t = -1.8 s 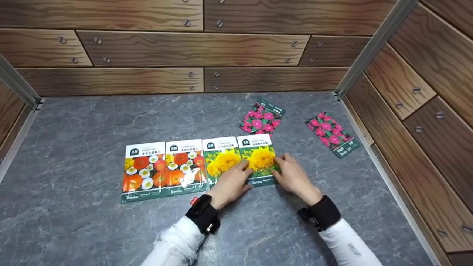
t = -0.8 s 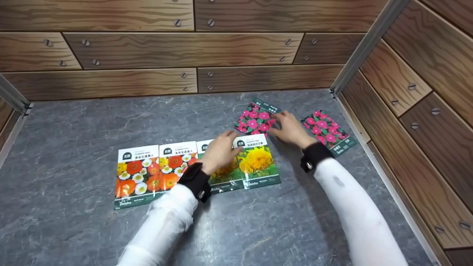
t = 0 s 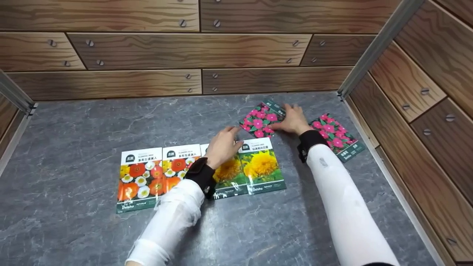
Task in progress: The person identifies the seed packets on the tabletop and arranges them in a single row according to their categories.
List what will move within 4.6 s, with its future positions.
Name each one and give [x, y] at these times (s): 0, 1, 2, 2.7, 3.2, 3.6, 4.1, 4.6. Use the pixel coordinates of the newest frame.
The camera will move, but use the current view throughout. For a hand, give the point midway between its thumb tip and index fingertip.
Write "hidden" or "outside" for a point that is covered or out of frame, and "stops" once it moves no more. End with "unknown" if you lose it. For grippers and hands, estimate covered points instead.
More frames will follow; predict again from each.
pink flower seed packet: [262, 120] [272, 102] [235, 125] [243, 146] [253, 153] [255, 152] [271, 151] [293, 150]
left hand: [249, 138] [242, 137] [232, 147] [236, 152] [242, 155] [243, 157] [258, 157] [290, 175]
right hand: [283, 118] [301, 117] [262, 155] [275, 149] [277, 152] [278, 151] [293, 149] [313, 148]

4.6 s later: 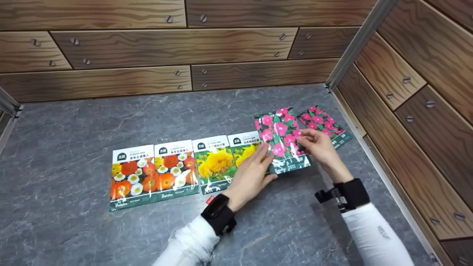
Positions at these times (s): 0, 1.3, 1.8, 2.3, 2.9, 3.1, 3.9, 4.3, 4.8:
pink flower seed packet: [282, 140] [287, 150] [289, 152] [289, 152] [294, 152] [296, 156] stops
left hand: [281, 166] [286, 176] [285, 177] [286, 176] [290, 169] [287, 167] [267, 169] [265, 168] [264, 160]
right hand: [302, 139] [303, 145] [300, 147] [301, 149] [310, 147] [316, 146] [341, 137] [344, 138] [352, 135]

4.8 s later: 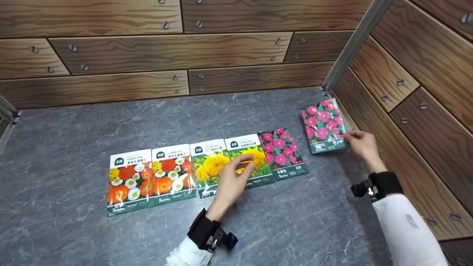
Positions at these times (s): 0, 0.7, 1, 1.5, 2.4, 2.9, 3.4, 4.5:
pink flower seed packet: [325, 126] [289, 133] [284, 137] [291, 140] [309, 134] [315, 139] [314, 144] [312, 146]
left hand: [261, 163] [272, 151] [274, 150] [280, 152] [311, 159] [317, 170] [318, 176] [319, 174]
right hand: [348, 137] [317, 148] [310, 152] [316, 145] [331, 139] [338, 142] [337, 146] [332, 149]

